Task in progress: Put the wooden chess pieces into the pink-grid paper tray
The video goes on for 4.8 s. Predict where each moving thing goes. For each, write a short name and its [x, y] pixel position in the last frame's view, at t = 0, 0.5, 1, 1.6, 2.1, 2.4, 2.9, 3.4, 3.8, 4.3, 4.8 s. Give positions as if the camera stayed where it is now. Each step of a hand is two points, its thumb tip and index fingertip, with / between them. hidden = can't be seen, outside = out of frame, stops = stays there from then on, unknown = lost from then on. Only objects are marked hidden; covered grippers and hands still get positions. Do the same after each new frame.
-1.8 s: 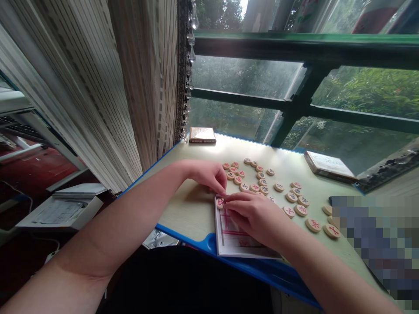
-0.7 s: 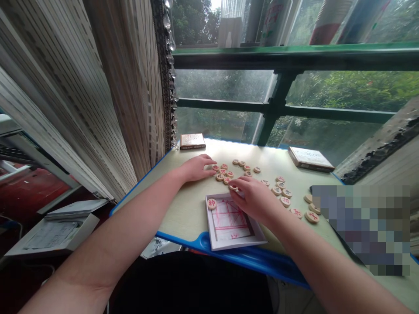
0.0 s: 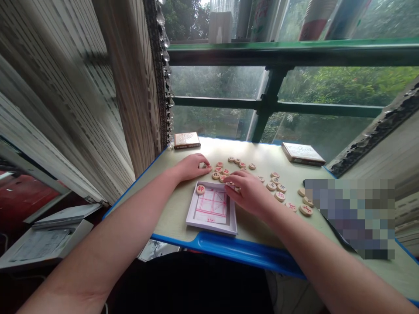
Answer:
round wooden chess piece, red character: [208, 167] [206, 159] [205, 161] [208, 164] [207, 165] [206, 165] [220, 181] [220, 179] [222, 183] [219, 198] [218, 197]
left hand: [212, 170]/[210, 167] [208, 163]/[206, 157] [207, 164]/[206, 161] [212, 167]/[208, 164] [211, 168]/[205, 165] [209, 168]/[204, 165] [222, 186]/[220, 180] [221, 191]/[220, 181] [218, 192]/[217, 183] [204, 194]/[207, 192] [209, 193]/[208, 193]
right hand: [226, 186]/[222, 183] [230, 185]/[221, 184] [227, 188]/[221, 181] [269, 165]/[260, 164] [264, 176]/[257, 171] [261, 173]/[252, 171] [229, 186]/[225, 175] [226, 189]/[221, 184] [228, 187]/[223, 185] [219, 198]/[220, 202] [221, 198]/[221, 200]

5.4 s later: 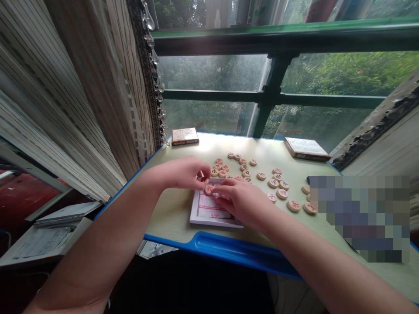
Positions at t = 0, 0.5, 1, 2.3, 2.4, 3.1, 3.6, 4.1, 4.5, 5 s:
round wooden chess piece, red character: [209, 189] [204, 188] [202, 188] [201, 187] [200, 187] [202, 183] [202, 183] [202, 184] [202, 183] [206, 190]
left hand: [205, 185]/[207, 183] [207, 184]/[206, 182] [203, 182]/[204, 181] [204, 184]/[204, 183] [205, 184]/[204, 183] [202, 187]/[203, 185] [203, 186]/[206, 186] [205, 191]/[203, 188] [207, 189]/[205, 183] [222, 178]/[210, 171]
right hand: [216, 196]/[208, 193] [215, 201]/[209, 191] [216, 201]/[202, 188] [213, 203]/[205, 187] [213, 203]/[206, 188] [214, 202]/[210, 197] [214, 201]/[210, 197] [214, 202]/[210, 197] [215, 202]/[210, 196] [263, 163]/[249, 162]

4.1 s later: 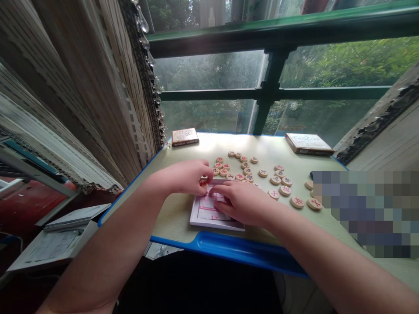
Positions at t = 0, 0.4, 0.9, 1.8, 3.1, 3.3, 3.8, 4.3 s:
pink-grid paper tray: [215, 206] [215, 206] [215, 206] [227, 205] [228, 212] stops
round wooden chess piece, red character: [285, 190] [285, 190] [286, 191] [287, 192] [215, 202] [213, 203] [210, 202] [209, 202]
left hand: [206, 190]/[205, 187] [208, 189]/[207, 183] [223, 177]/[210, 170] [224, 180]/[219, 183] [226, 183]/[222, 186] [222, 186]/[222, 186] [212, 192]/[222, 188] [216, 185]/[221, 187]
right hand: [216, 201]/[212, 197] [216, 201]/[212, 196] [263, 160]/[249, 159] [288, 196]/[285, 193] [218, 204]/[222, 207] [216, 203]/[214, 205] [216, 202]/[210, 205] [218, 205]/[206, 203]

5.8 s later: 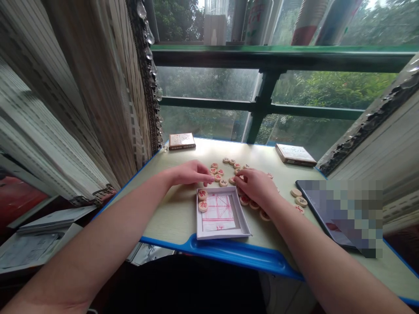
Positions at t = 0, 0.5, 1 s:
left hand: [217, 181]/[209, 186] [216, 174]/[210, 179] [206, 168]/[211, 167]

